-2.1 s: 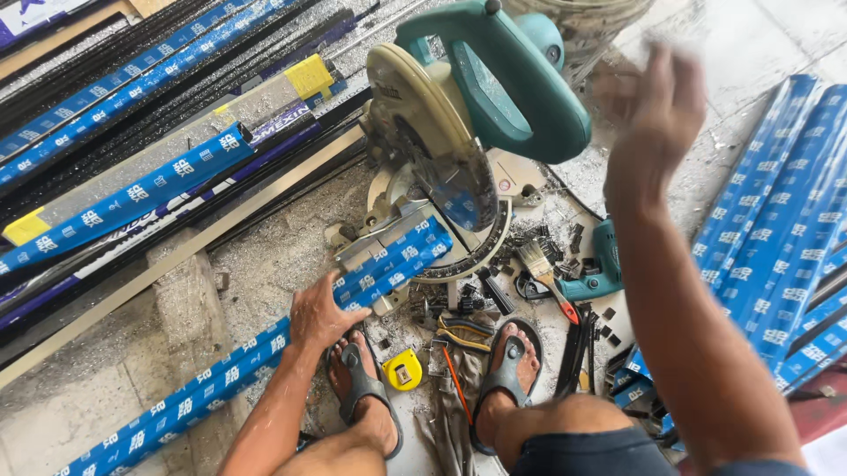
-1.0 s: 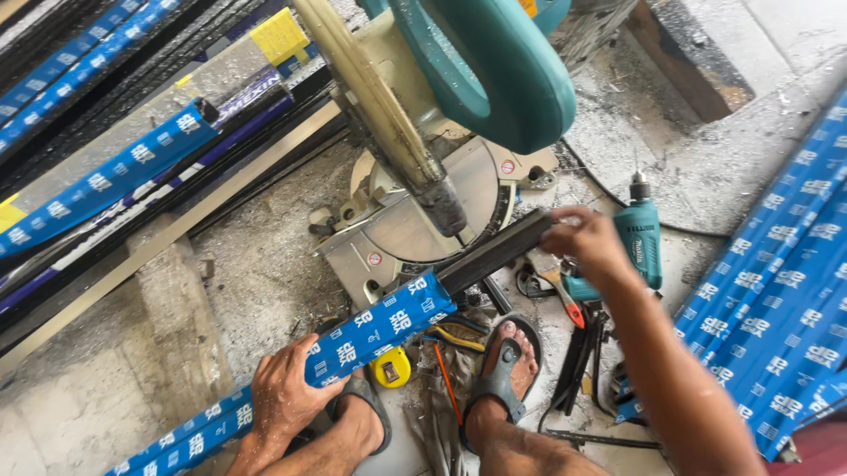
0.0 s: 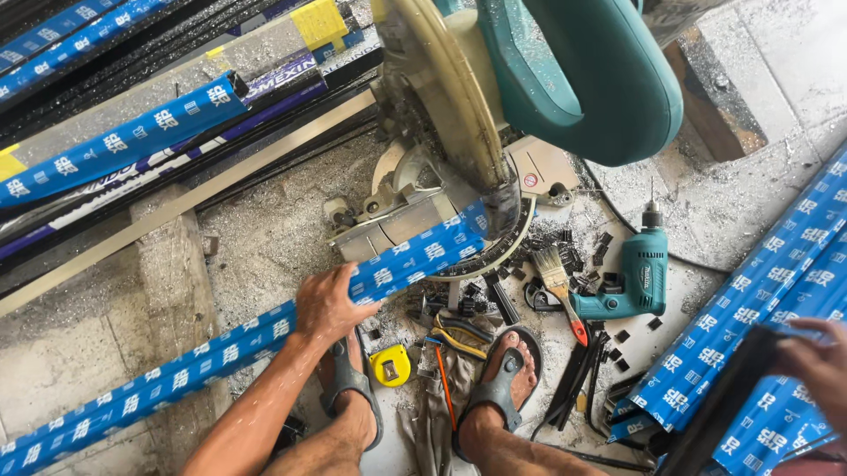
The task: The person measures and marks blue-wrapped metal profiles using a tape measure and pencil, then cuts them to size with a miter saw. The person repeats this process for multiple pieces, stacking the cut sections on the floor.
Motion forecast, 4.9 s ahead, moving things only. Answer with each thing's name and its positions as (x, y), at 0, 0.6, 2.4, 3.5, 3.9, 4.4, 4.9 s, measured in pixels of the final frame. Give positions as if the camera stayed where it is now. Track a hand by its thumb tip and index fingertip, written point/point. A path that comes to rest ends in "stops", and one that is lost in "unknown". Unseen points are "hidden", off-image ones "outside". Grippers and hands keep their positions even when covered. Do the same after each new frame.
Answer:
long blue-wrapped metal profile: (251, 344) (249, 345) (268, 344) (282, 323) (316, 294) (336, 295) (348, 290)
dark bare metal profile: (721, 403) hidden (785, 336) stops
left hand: (381, 312)/(357, 272) (303, 359)/(277, 309) (267, 383)/(249, 341) (296, 352)/(282, 310) (351, 316)/(331, 265) (310, 342)/(283, 307) (281, 360)/(244, 326)
right hand: (757, 353)/(763, 337) (514, 218)/(508, 206) (506, 208)/(512, 218) (585, 199)/(599, 178) (462, 252)/(444, 211) (437, 282)/(428, 242) (476, 253)/(483, 221)

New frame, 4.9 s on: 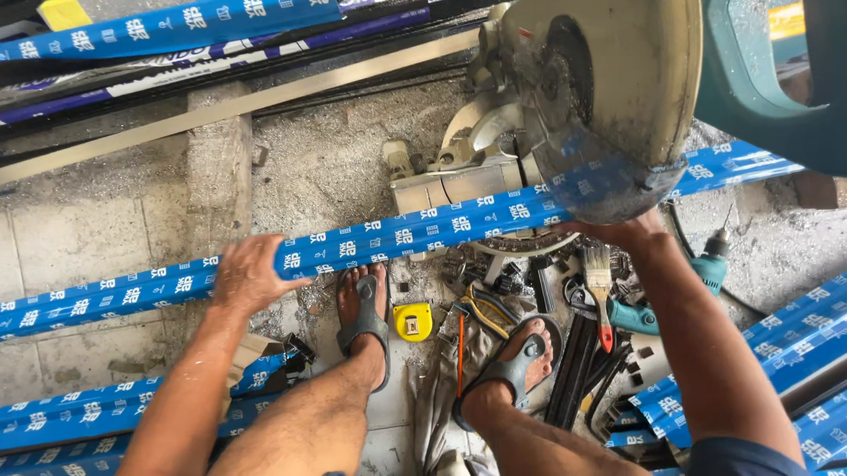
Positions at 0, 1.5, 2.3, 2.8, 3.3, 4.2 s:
yellow tape measure: (413, 321) (418, 313) hidden hidden (360, 292) (359, 297)
orange pencil: (461, 354) (479, 343) (702, 306) (600, 283) (650, 245) (588, 330)
left hand: (316, 286)/(285, 243) (428, 321)/(443, 312) (373, 331)/(385, 300) unknown
right hand: (548, 232)/(564, 201) (472, 333)/(481, 342) (765, 262)/(755, 260) (635, 235)/(628, 236) (683, 195)/(672, 206) (549, 257)/(550, 244)

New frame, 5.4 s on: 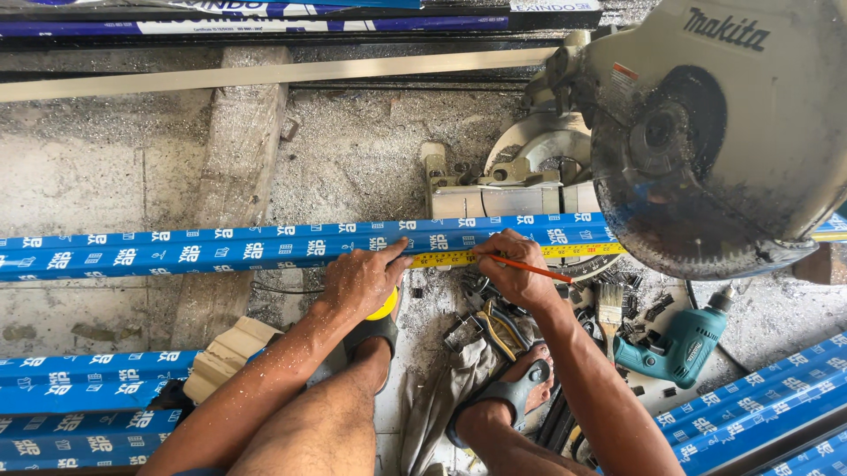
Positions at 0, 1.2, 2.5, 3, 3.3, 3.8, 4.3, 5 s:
long blue-wrapped metal profile: (384, 239) (384, 239) (384, 239) (384, 239) (384, 239) (430, 253) (474, 217) (470, 216)
yellow tape measure: (381, 305) (381, 305) (372, 306) (413, 337) (421, 337) (429, 330) stops
orange pencil: (529, 268) (528, 270) (529, 346) (467, 367) stops
teal and beige miter saw: (688, 139) (688, 139) (688, 139) (688, 139) (688, 139) (725, 134) (737, 140) (719, 161)
left hand: (407, 265)/(404, 248) (406, 264)/(402, 248) (410, 276)/(413, 255) (463, 332)/(453, 330) (464, 326)/(453, 318) (370, 288)/(351, 231) (442, 254)/(427, 178) (456, 248)/(434, 189)
right hand: (480, 265)/(475, 259) (480, 266)/(473, 259) (489, 322)/(482, 316) (535, 409)/(523, 385) unknown

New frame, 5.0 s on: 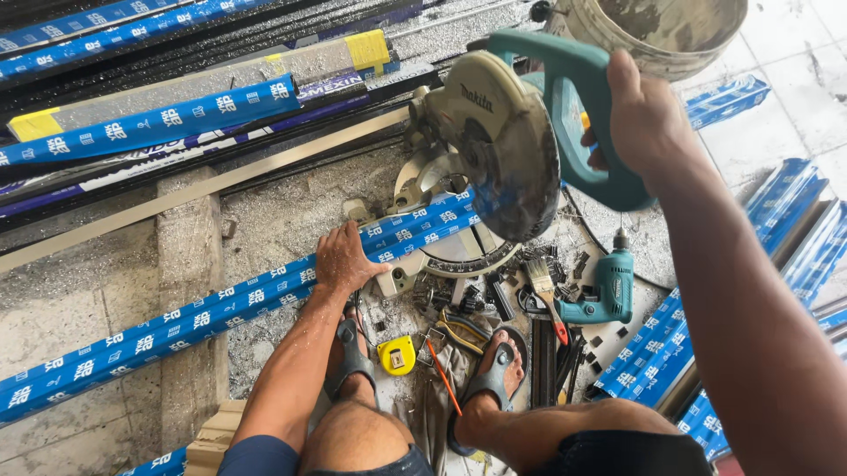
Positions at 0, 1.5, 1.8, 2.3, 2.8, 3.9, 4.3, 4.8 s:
long blue-wrapped metal profile: (384, 241) (387, 240) (387, 238) (387, 239) (398, 232) (412, 232) (404, 234) (401, 235)
teal and beige miter saw: (516, 139) (510, 174) (511, 174) (509, 174) (501, 172) (494, 175) stops
right hand: (623, 61)/(592, 124) (620, 163)/(584, 198) (619, 163)/(585, 200) (618, 166)/(583, 204) (614, 166)/(581, 200) (605, 193)/(575, 203) stops

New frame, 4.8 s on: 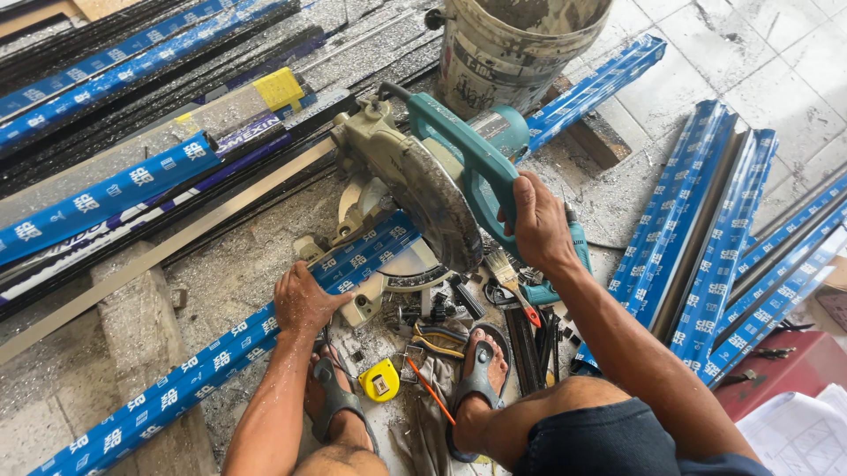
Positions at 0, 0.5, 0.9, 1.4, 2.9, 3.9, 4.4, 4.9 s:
long blue-wrapped metal profile: (351, 264) (347, 268) (344, 269) (349, 265) (346, 267) (345, 267) (216, 363) (252, 331)
teal and beige miter saw: (430, 185) (430, 187) (429, 189) (428, 194) (432, 194) (429, 197) (417, 150) (431, 132)
right hand: (523, 186)/(501, 196) (526, 189)/(504, 194) (526, 196)/(502, 201) (526, 206)/(502, 205) (529, 219)/(503, 214) (525, 238)/(499, 230) (470, 74)/(472, 27) (557, 8)/(582, 16)

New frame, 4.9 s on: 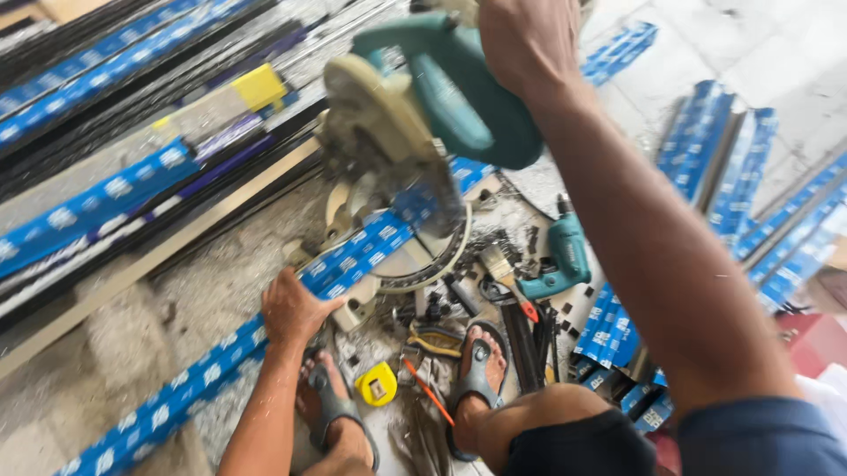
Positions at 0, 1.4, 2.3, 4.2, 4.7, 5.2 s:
long blue-wrapped metal profile: (245, 344) (315, 286) (302, 332) (388, 225) stops
yellow tape measure: (377, 385) (377, 385) (377, 385) (352, 381) (350, 398) (307, 394)
orange pencil: (429, 393) (429, 393) (431, 397) (478, 258) (468, 263) (526, 202)
short blue-wrapped metal profile: (602, 66) (727, 234) (697, 215) stops
left hand: (347, 304)/(294, 277) (324, 351)/(320, 364) (218, 448)/(184, 411) (376, 411)/(365, 366) (362, 363)/(352, 385) (317, 365)/(286, 339)
right hand: outside (694, 297)/(705, 289) (434, 405)/(428, 380) (497, 278)/(488, 267) (449, 268)/(453, 279) (533, 179)/(535, 173)

